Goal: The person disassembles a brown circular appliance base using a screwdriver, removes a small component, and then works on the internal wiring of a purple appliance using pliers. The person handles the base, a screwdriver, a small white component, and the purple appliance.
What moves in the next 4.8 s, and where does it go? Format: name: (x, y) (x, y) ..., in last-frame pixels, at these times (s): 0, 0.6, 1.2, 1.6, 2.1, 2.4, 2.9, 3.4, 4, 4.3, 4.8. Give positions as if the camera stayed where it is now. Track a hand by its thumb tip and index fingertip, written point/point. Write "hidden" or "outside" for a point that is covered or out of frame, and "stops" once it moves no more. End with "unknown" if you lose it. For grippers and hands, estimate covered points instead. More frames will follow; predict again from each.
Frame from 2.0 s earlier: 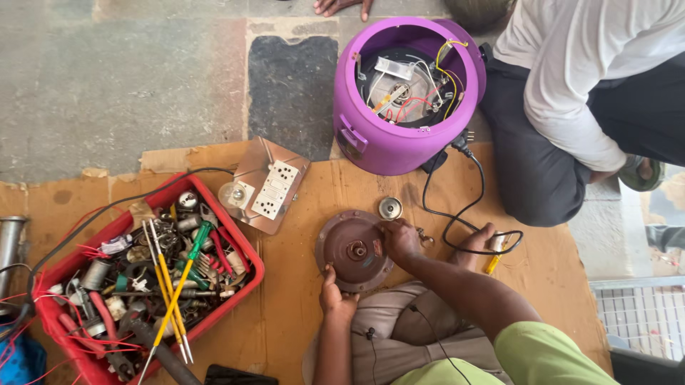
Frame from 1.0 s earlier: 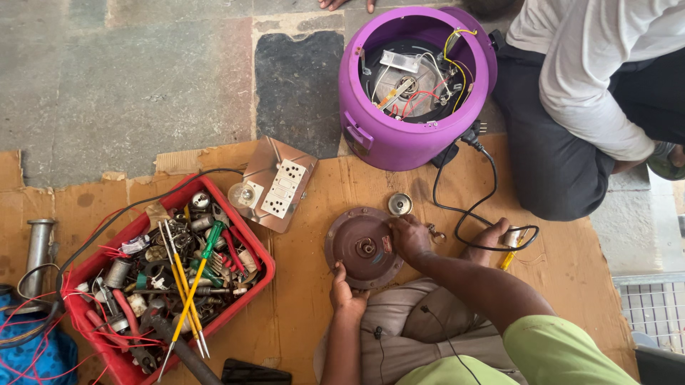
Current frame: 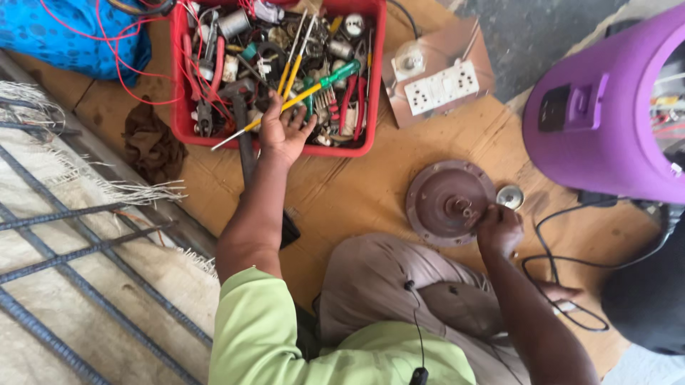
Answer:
brown circular appliance base: (451, 202) (454, 190) (454, 190) (454, 190) (454, 190) (454, 190) (438, 182) (441, 185) (440, 185) (439, 189) (437, 191)
green-handled screwdriver with yellow shaft: (291, 103) (472, 152) (646, 226) (608, 211) (608, 211) (605, 213) (658, 222) (652, 215) (641, 214) (645, 218) (683, 266)
left hand: (272, 95)/(280, 93) (408, 134)/(415, 122) (554, 214)/(567, 199) (531, 204)/(541, 191) (530, 205)/(541, 192) (529, 203)/(545, 192) (416, 182)/(394, 171) (422, 194)/(397, 176) (421, 191)/(399, 176) (429, 196)/(399, 165) (442, 207)/(399, 165)
right hand: (494, 206)/(497, 205) (563, 243)/outside (642, 215)/outside (611, 214)/(642, 201) (612, 215)/(643, 201) (605, 209)/(652, 190) (630, 218)/outside (654, 198)/outside (640, 212)/outside (623, 209)/outside (676, 289)/outside

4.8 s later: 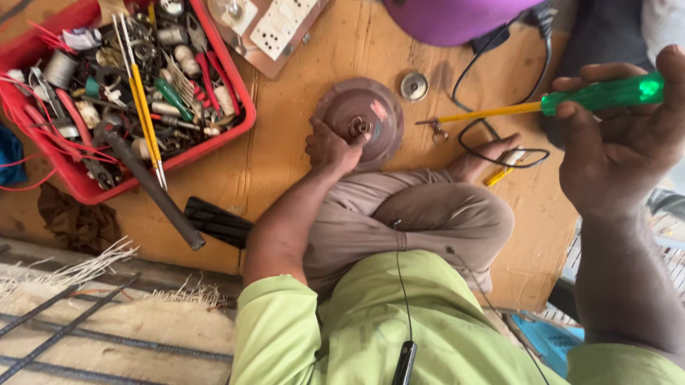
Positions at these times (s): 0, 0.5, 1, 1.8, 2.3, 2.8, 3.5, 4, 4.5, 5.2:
brown circular appliance base: (358, 124) (357, 117) (358, 119) (365, 118) (367, 112) (367, 118) (353, 116) (349, 126) stops
green-handled screwdriver with yellow shaft: (538, 106) (497, 96) (484, 97) (477, 92) (493, 81) (486, 81) (493, 70) (482, 74) (384, 161) (473, 126)
left hand: (367, 139)/(308, 117) (367, 138)/(314, 120) (359, 133)/(320, 119) (328, 128)/(332, 130) (330, 127)/(336, 133) (329, 128)/(336, 132) (367, 106)/(362, 101) (286, 104)/(261, 86) (323, 103)/(340, 99) (302, 89)/(300, 89)
right hand: (572, 123)/(657, 75) (519, 102)/(581, 67) (508, 104)/(561, 69) (515, 90)/(559, 50) (527, 78)/(583, 38) (511, 79)/(564, 36) (514, 81)/(593, 36) (467, 71)/(481, 34) (383, 168)/(384, 174) (609, 168)/(591, 150)

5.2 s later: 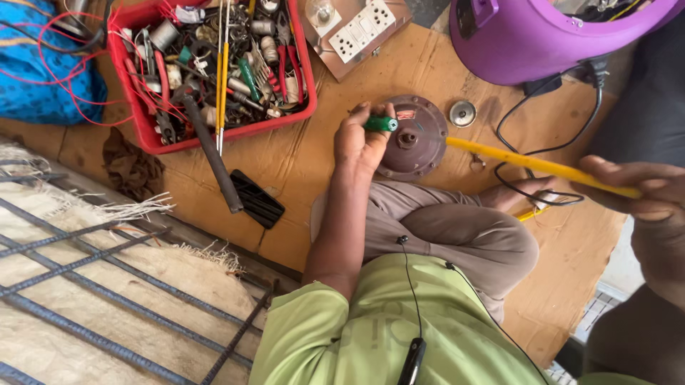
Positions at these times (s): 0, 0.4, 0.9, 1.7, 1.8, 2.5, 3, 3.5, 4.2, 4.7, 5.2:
green-handled screwdriver with yellow shaft: (524, 161) (518, 157) (496, 158) (526, 190) (520, 174) (587, 208) (607, 177) (552, 138) (531, 131) (535, 128) (541, 119)
left hand: (364, 104)/(362, 104) (375, 107)/(373, 107) (385, 106)/(380, 105) (449, 182)/(452, 191) (432, 194)/(430, 196) (370, 173)/(370, 170) (385, 151)/(376, 152) (386, 153)/(378, 151) (385, 152)/(378, 151) (375, 148)/(377, 150) (376, 147)/(376, 149)
right hand: (654, 215)/(639, 197) (658, 194)/(644, 175) (552, 191)/(571, 193) (468, 184)/(477, 154) (466, 202)/(466, 176) (631, 274)/(641, 257) (645, 196)/(660, 175) (582, 152)/(634, 137) (559, 137)/(598, 127) (575, 129)/(623, 99) (585, 116)/(635, 82)

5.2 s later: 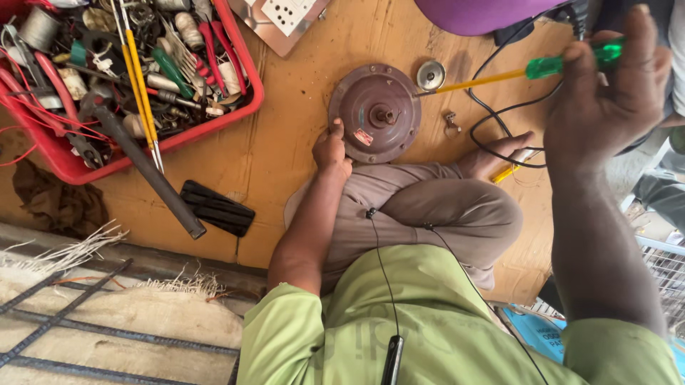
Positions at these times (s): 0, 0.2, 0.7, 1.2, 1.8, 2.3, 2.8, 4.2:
brown circular appliance base: (375, 113) (375, 114) (369, 124) (352, 120) (338, 102) (339, 100) hidden (339, 126)
green-handled screwdriver with yellow shaft: (519, 73) (506, 84) (488, 120) (484, 159) (421, 189) (411, 191) (400, 184) (433, 188)
left hand: (337, 117)/(339, 118) (337, 119)/(337, 121) (358, 128)/(342, 125) (345, 123)/(315, 116) (334, 105)/(298, 72) (336, 98)/(302, 65) unknown
right hand: (570, 63)/(632, 17) (548, 79)/(595, 31) (519, 132)/(539, 115) (516, 188)/(524, 177) (453, 229)/(455, 214) (462, 247)/(458, 234) (447, 258)/(427, 234) (456, 248)/(459, 229)

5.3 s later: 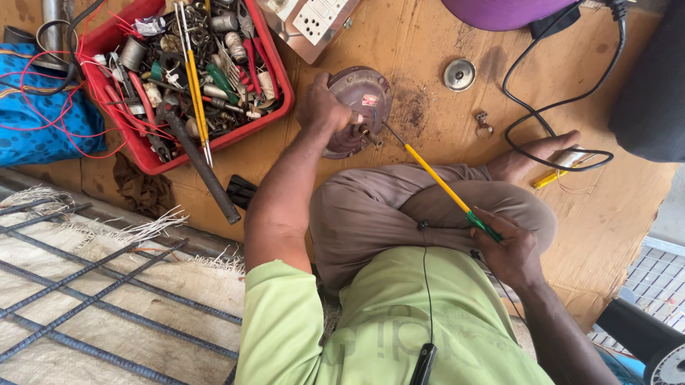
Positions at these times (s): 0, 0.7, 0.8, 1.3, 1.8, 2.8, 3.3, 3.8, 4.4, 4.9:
brown circular appliance base: (353, 111) (357, 100) (355, 108) (345, 102) (360, 98) (396, 88) (353, 123) (346, 105) stops
green-handled screwdriver with yellow shaft: (443, 185) (450, 179) (448, 186) (440, 176) (439, 175) (509, 190) (479, 197) (446, 189) (439, 188) (439, 188)
left hand: (359, 120)/(324, 76) (351, 103)/(332, 66) (347, 99)/(330, 63) (346, 96)/(325, 64) unknown
right hand: (475, 232)/(477, 209) (491, 208)/(480, 210) (490, 208)/(479, 209) (495, 238)/(490, 216) (490, 256)/(469, 221) (518, 275)/(523, 249) (505, 258)/(511, 232) (475, 241)/(480, 218) (471, 239)/(473, 215) (472, 239)/(474, 214)

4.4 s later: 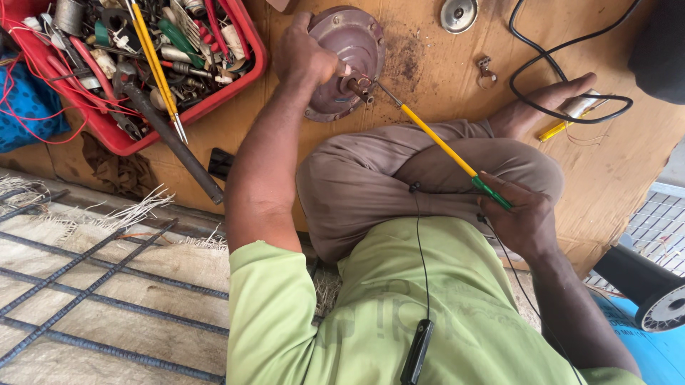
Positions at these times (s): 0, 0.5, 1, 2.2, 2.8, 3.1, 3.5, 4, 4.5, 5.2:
brown circular appliance base: (340, 63) (340, 62) (341, 63) (340, 67) (344, 68) (345, 79) (346, 95) (367, 95) (369, 104) (381, 91)
green-handled screwdriver with yellow shaft: (446, 148) (446, 147) (459, 132) (437, 151) (434, 154) (442, 144) (504, 185) (595, 265) (569, 215) (616, 196)
left hand: (345, 71)/(306, 15) (346, 70)/(307, 16) (346, 72)/(309, 17) (331, 60)/(308, 20) (330, 52)/(322, 49) unknown
right hand: (482, 201)/(484, 174) (483, 200)/(486, 173) (504, 175)/(509, 152) (482, 207)/(487, 192) (479, 239)/(480, 222) (491, 241)/(479, 222) (526, 271)/(523, 259) (508, 265)/(515, 261) (531, 243)/(532, 244) (507, 122)/(510, 118)

